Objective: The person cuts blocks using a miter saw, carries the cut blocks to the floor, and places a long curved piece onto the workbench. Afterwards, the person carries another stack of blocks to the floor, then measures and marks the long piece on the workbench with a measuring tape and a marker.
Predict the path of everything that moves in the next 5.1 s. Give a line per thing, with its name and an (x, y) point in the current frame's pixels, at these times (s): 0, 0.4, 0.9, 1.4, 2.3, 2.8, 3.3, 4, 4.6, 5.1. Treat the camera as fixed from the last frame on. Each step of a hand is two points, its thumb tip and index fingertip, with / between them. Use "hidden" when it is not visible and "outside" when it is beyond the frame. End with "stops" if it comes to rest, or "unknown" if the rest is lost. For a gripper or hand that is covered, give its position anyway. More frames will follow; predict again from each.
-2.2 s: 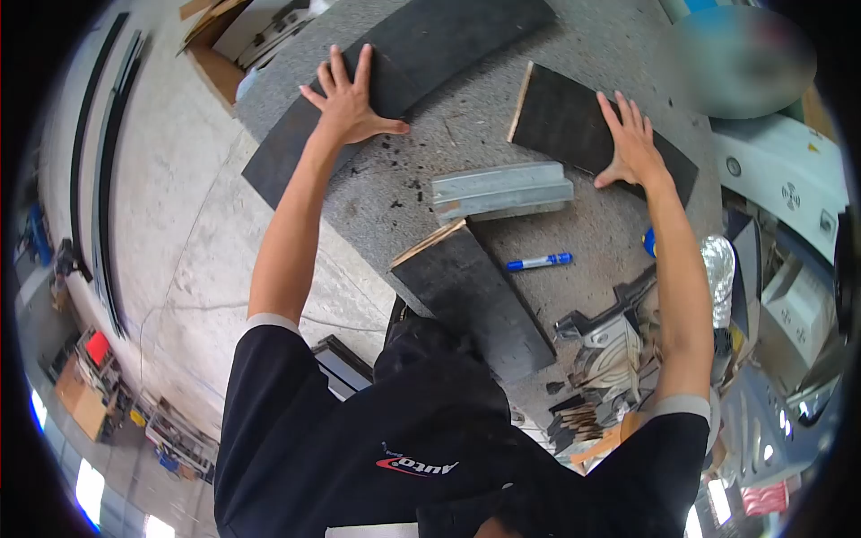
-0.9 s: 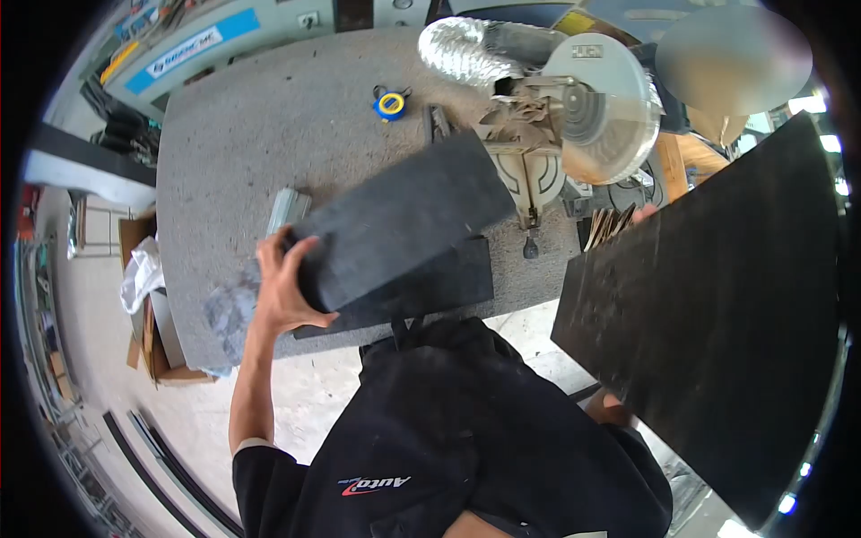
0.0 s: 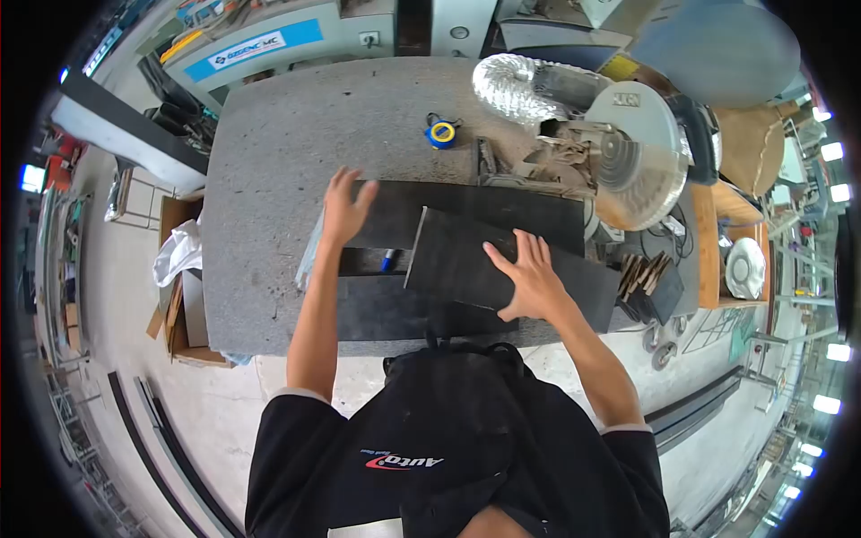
shorter black board: (509, 269) (438, 218) stops
blue and yellow tape measure: (441, 133) (441, 133) (441, 133) (441, 133) (432, 135) (437, 247) (570, 263) (600, 236) (606, 249) (543, 308)
left hand: (373, 187)/(357, 170) (325, 223)/(311, 219) (336, 217)/(321, 213) (341, 225)/(326, 221) (328, 294)/(333, 295) (417, 233)/(418, 222) (342, 235)/(333, 224) (332, 218)/(322, 215) (325, 214)/(324, 214) (345, 225)/(325, 228)
right hand: (506, 311)/(488, 245) (408, 248)/(388, 196) (502, 259)/(504, 227) (510, 257)/(530, 220) (430, 148)/(424, 121) (429, 269)/(420, 221) (563, 275)/(563, 254) (595, 235)/(598, 229) (597, 251)/(609, 227) (536, 306)/(550, 291)

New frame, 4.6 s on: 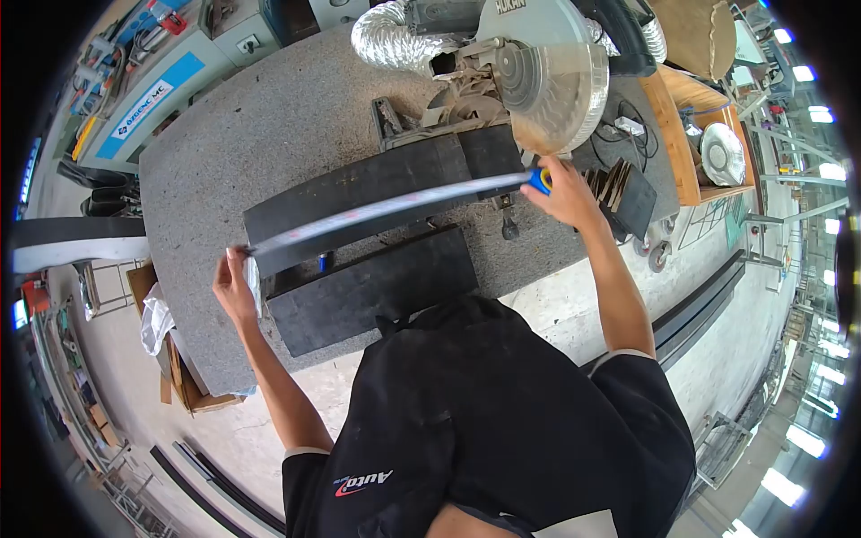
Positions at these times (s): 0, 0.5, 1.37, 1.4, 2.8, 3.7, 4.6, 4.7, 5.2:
long black board: (490, 153) (490, 153) (510, 156) (510, 156) (515, 161) hidden hidden hidden hidden
shorter black board: (361, 198) (362, 197) (379, 192) (379, 192) (388, 189) stops
blue and yellow tape measure: (540, 180) (494, 258) stops
miter saw head: (548, 74) (548, 74) (548, 74) (548, 74) (546, 65) (538, 127) (535, 129) stops
left hand: (234, 251)/(237, 249) (266, 245)/(253, 253) (275, 245)/(267, 242) (274, 245)/(267, 240) (289, 210)/(286, 219) stops
right hand: (529, 187)/(537, 154) (486, 259)/(497, 238) (475, 191)/(490, 181) (475, 192)/(489, 181) outside (590, 139)/(591, 141) (588, 147)/(590, 148) stops

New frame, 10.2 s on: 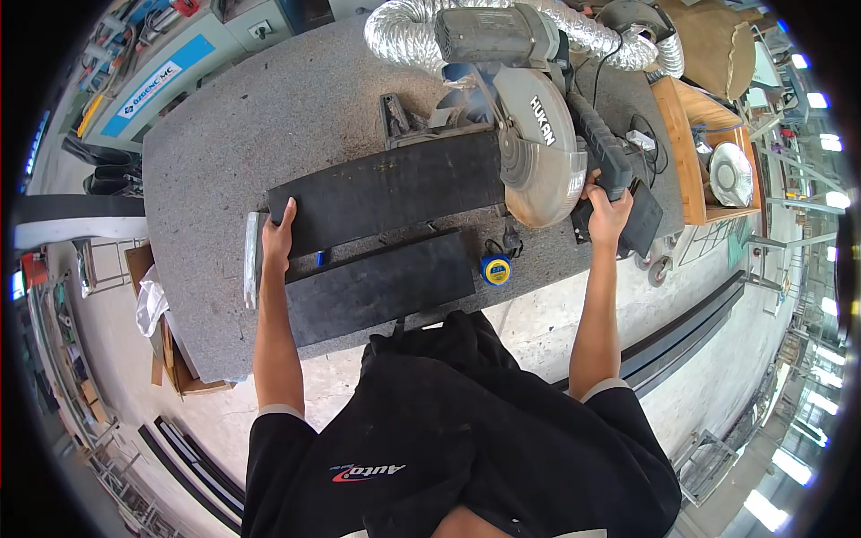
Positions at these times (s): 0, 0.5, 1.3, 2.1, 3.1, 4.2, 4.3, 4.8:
long black board: hidden hidden hidden hidden hidden (532, 171) (533, 172) (429, 239)
shorter black board: (387, 188) (387, 189) (386, 188) (385, 190) (384, 192) (391, 187) (391, 182) (393, 234)
miter saw head: (541, 145) (541, 146) (538, 147) (537, 148) (529, 150) (552, 84) stops
left hand: (293, 202)/(285, 213) (293, 201)/(285, 212) (293, 201)/(286, 210) (293, 202)/(281, 213) (294, 200)/(286, 210) (291, 208)/(287, 212) (293, 207)/(288, 210) (294, 259)/(300, 265)
right hand: (592, 186)/(592, 176) (591, 186)/(593, 177) (590, 188)/(592, 178) (587, 190)/(588, 185) (579, 198)/(580, 195) (603, 162)/(597, 168) (563, 179)/(552, 194) (572, 238)/(565, 241)

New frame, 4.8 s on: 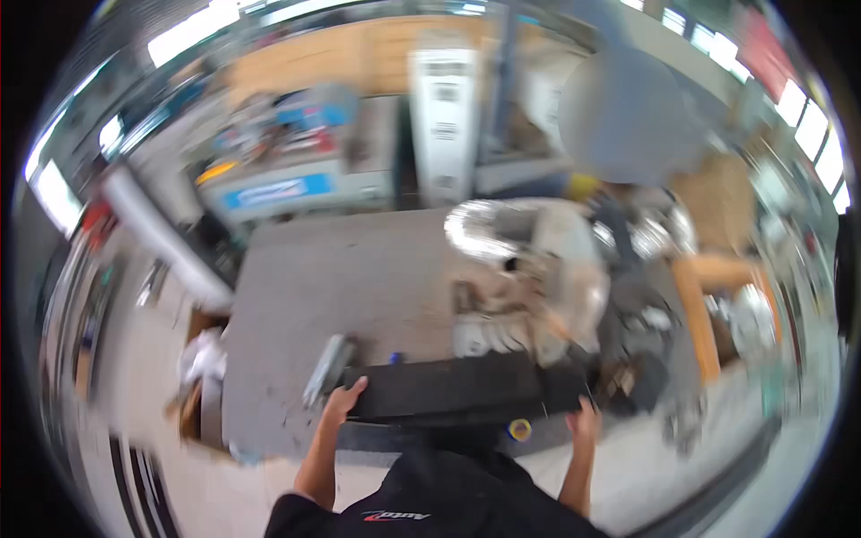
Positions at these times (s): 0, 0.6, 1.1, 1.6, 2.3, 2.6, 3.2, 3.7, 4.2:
long black board: (471, 390) (462, 403) (445, 433) (472, 424) (452, 404) (420, 409) (435, 379) (442, 389) (433, 387)
shorter black board: (444, 385) (428, 399) (437, 385) hidden hidden hidden hidden hidden hidden
small black board offcut: hidden hidden (554, 420) (583, 428) (563, 406) (574, 426) (649, 387) (655, 388) (655, 388)
left hand: (364, 378)/(364, 386) (338, 383)/(348, 398) (325, 405)/(322, 416) (328, 376)/(326, 388) (299, 354)/(303, 354) (313, 357)/(323, 351) (333, 375)/(346, 373) (328, 382)/(338, 379) (321, 372)/(327, 378)
right hand: (583, 398)/(578, 402) (579, 390)/(582, 404) (574, 413)/(574, 434) (606, 418)/(596, 428) (596, 397)/(582, 406) (604, 405)/(587, 400) (665, 395)/(656, 395) (601, 387)/(594, 385) (552, 399)/(544, 408)

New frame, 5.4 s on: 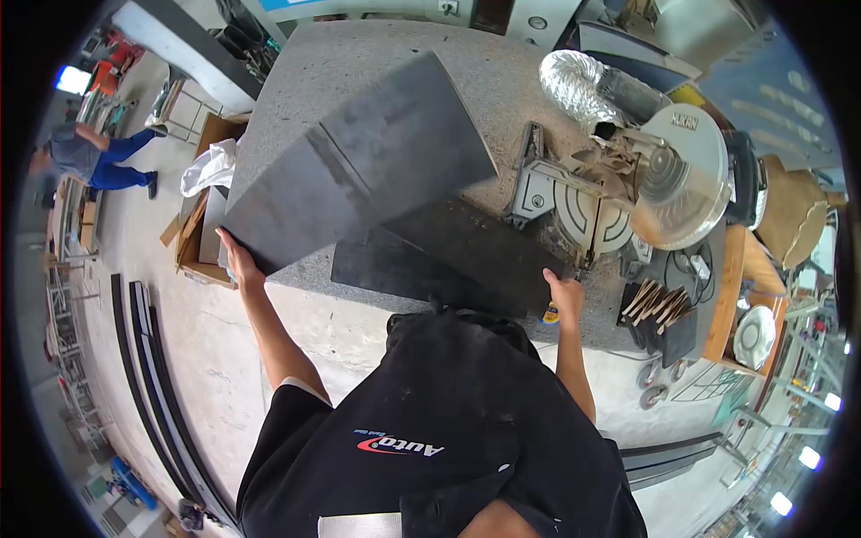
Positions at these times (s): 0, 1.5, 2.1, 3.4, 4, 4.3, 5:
long black board: (357, 161) (412, 77) stops
shorter black board: (471, 253) (416, 269) (419, 283) hidden (536, 372) (466, 403) (280, 403)
stack of black boards: (404, 273) (404, 273) (437, 269) hidden (424, 279) (479, 247) (310, 303)
left hand: (216, 231)/(233, 227) (322, 238)/(332, 247) (342, 272)/(326, 256) unknown
right hand: (544, 277)/(556, 285) (517, 278)/(538, 280) (514, 286)/(529, 279) unknown

